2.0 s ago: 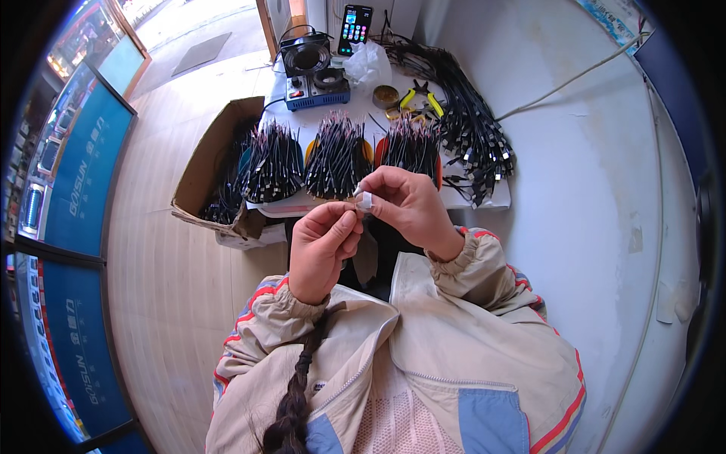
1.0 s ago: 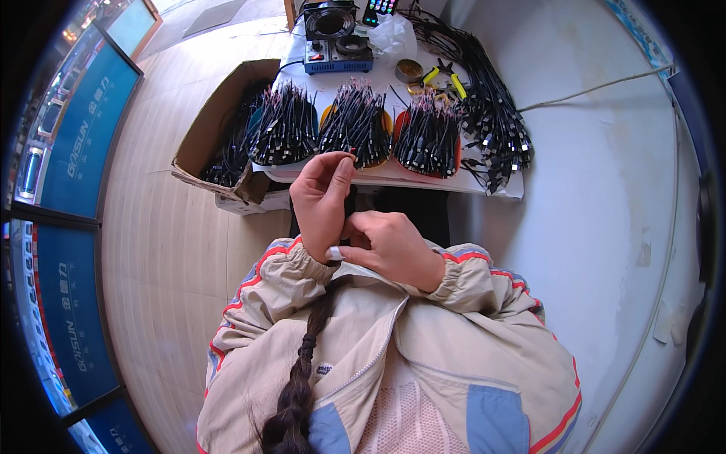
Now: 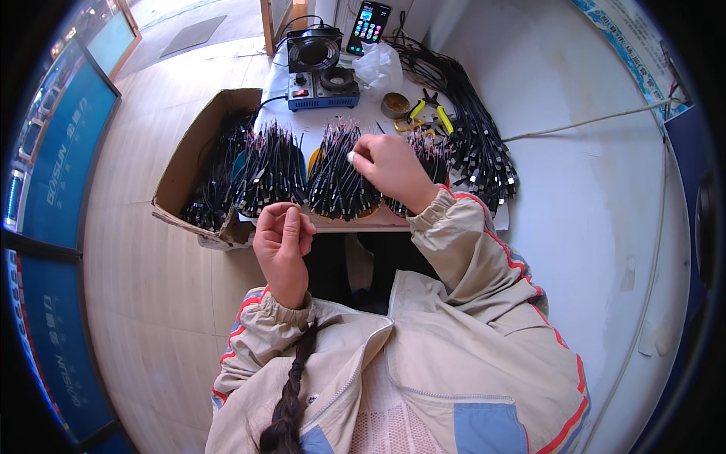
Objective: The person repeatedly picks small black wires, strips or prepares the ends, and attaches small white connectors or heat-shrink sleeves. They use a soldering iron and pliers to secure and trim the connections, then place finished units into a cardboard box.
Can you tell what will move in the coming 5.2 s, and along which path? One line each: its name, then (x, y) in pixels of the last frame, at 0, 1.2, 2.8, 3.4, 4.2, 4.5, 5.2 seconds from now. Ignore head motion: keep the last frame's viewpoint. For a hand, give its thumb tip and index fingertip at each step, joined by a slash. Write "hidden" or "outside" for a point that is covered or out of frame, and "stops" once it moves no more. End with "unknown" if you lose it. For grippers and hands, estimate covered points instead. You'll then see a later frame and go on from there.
black cable bunch with stripped ends: (297, 205) (307, 210) (374, 228) (388, 239) (380, 210) (403, 210) (414, 226)
short black cable: hidden (359, 121) (378, 229) hidden hidden hidden hidden
short black cable: hidden hidden hidden hidden (427, 185) (406, 220) hidden
left hand: (293, 209)/(296, 208) (305, 213)/(309, 212) (364, 230)/(369, 231) (383, 247)/(388, 237) (380, 215)/(387, 213) (399, 207)/(408, 203) (409, 229)/(416, 227)
right hand: (352, 155)/(359, 155) (359, 112)/(365, 122) (389, 208)/(377, 206) (396, 229)/(384, 222) (430, 176)/(432, 181) (406, 233)/(404, 230) (440, 225)/(433, 218)

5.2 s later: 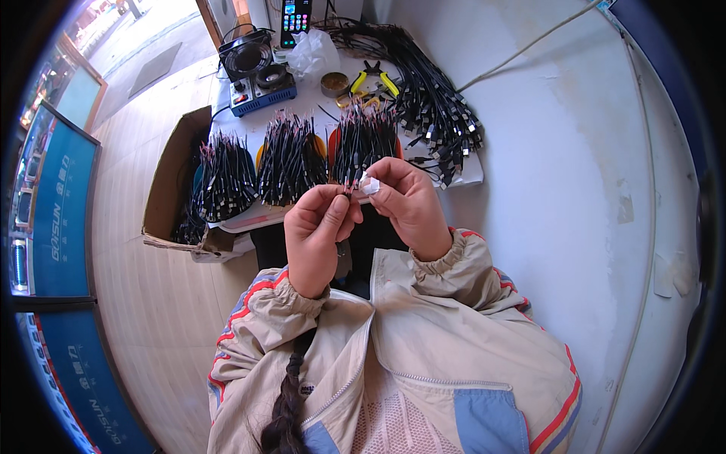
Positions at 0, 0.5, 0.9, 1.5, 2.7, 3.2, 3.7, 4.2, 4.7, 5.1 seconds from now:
black cable bunch with stripped ends: (346, 194) (353, 198) (364, 209) (361, 196) (321, 169) (368, 180) (377, 204) (373, 217) (370, 226) (366, 225)
long black USB cable: hidden hidden hidden (441, 111) (326, 229) hidden hidden hidden hidden hidden
left hand: (343, 198)/(351, 194) (346, 202)/(357, 198) (356, 212)/(368, 209) (357, 200)/(365, 206) (315, 176)/(328, 171) (353, 183)/(357, 175) (371, 210)/(382, 204) (366, 221)/(378, 215) (367, 232)/(379, 225) (359, 224)/(377, 224)
right hand: (370, 186)/(364, 181) (371, 185)/(360, 187) (372, 196)/(363, 198) (443, 111)/(447, 111) (388, 178)/(379, 166) (388, 176)/(386, 171) (392, 203)/(386, 194) (388, 203)/(378, 202) (381, 214)/(373, 209) (375, 207)/(369, 203)

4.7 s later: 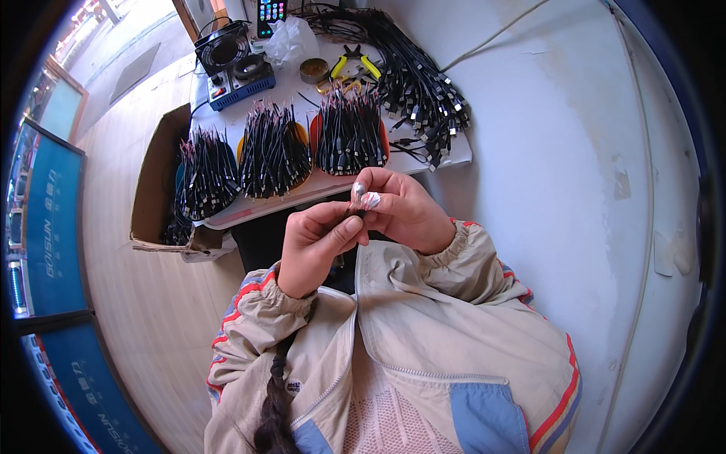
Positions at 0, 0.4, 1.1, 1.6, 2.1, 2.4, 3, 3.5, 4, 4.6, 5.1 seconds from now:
black cable bunch with stripped ends: (356, 212) (352, 212) (352, 216) (348, 221) (341, 231) (344, 237) (341, 232) (345, 233) (343, 237) (328, 248) (338, 252)
left hand: (354, 219)/(366, 211) (345, 212)/(364, 210) (347, 218)/(361, 219) (347, 226)/(355, 225) (332, 236)/(341, 245) (338, 242)/(344, 250) (333, 243)/(336, 232) (340, 247)/(339, 236) (335, 246)/(338, 238) (323, 252)/(330, 246) (331, 252)/(337, 247)
right hand: (367, 199)/(358, 194) (360, 192)/(354, 188) (357, 200)/(345, 193) (349, 212)/(365, 213) (365, 230)/(355, 207) (363, 233)/(355, 221) (366, 233)/(362, 214) (359, 228)/(353, 231) (353, 240)/(354, 224) (379, 219)/(374, 204) (350, 246)/(346, 240)

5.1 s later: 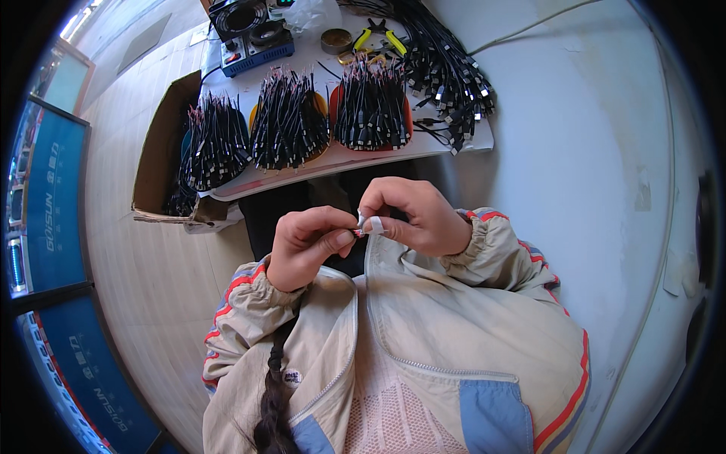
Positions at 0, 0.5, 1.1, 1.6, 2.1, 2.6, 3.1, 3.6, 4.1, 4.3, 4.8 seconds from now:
black cable bunch with stripped ends: (356, 233) (354, 229) (353, 229) (363, 231) (362, 229) (325, 78) (340, 40) (340, 43) (302, 27) (257, 33) (255, 36)
left hand: (348, 232)/(355, 227) (344, 229)/(355, 224) (345, 232)/(355, 225) (354, 238)/(363, 228) (347, 236)/(355, 222) (318, 89)/(318, 82) (334, 42)/(335, 40) (337, 45)/(334, 44) (303, 30)/(302, 26) (258, 34)/(256, 32) (252, 41)/(251, 40)
right hand: (370, 227)/(365, 220) (374, 226)/(370, 215) (374, 224)/(365, 212) (373, 231)/(373, 223) (380, 231)/(377, 220) (393, 186)/(393, 168) (399, 188)/(391, 175) (401, 184)/(394, 169) (399, 185)/(393, 171) (397, 187)/(388, 174) (393, 186)/(386, 171)

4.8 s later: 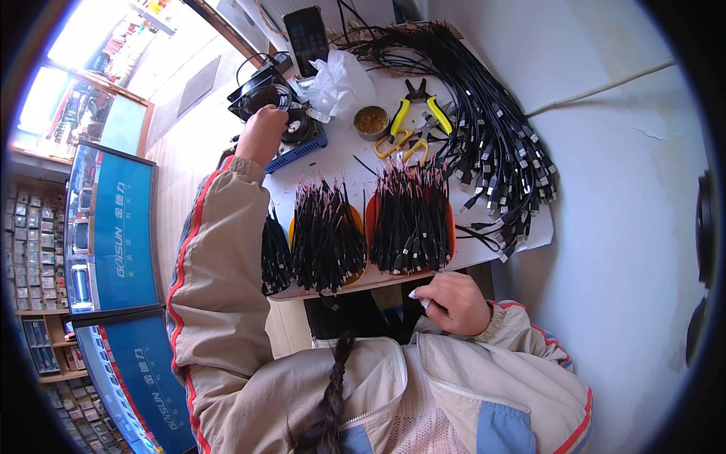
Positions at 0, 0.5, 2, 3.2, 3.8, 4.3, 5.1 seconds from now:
black cable bunch with stripped ends: (286, 120) (288, 121) (155, 191) hidden (245, 299) hidden hidden
left hand: (284, 126)/(282, 125) (284, 126)/(284, 125) (154, 195)/(154, 191) (297, 334)/(287, 320) (253, 313)/(253, 307) (259, 211)/(248, 218) (269, 326)/(277, 321)
right hand: (431, 303)/(421, 295) (428, 305)/(420, 295) (387, 339)/(381, 334) (400, 292)/(401, 289) (399, 311)/(393, 305) (327, 260)/(312, 244) (325, 330)/(308, 312)

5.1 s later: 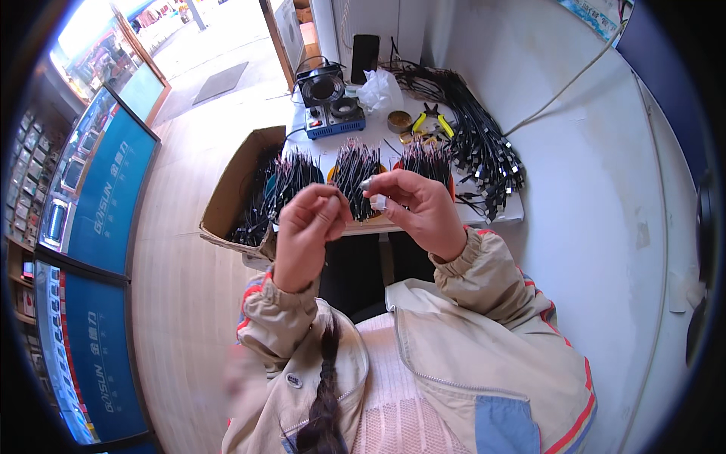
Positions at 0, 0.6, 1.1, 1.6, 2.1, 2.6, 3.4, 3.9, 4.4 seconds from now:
short black cable: (340, 195) (364, 219) (354, 216) (361, 227) (336, 220) (332, 217) (373, 217) (381, 214) (386, 221)
short black cable: hidden hidden hidden hidden hidden (380, 161) (376, 217) hidden hidden
left hand: (332, 199)/(340, 196) (363, 226)/(368, 219) (351, 223)/(353, 215) (355, 231)/(361, 226) (331, 225)/(336, 218) (327, 221)/(332, 215) (367, 221)/(372, 219) (377, 219)/(382, 215) (378, 223)/(385, 222)
right hand: (381, 203)/(371, 187) (370, 211)/(367, 202) (371, 220)/(368, 212) (370, 219)/(366, 214) (378, 167)/(386, 172) (381, 144)/(385, 148) (383, 211)/(383, 207) (391, 214)/(394, 211) (404, 214)/(404, 204)

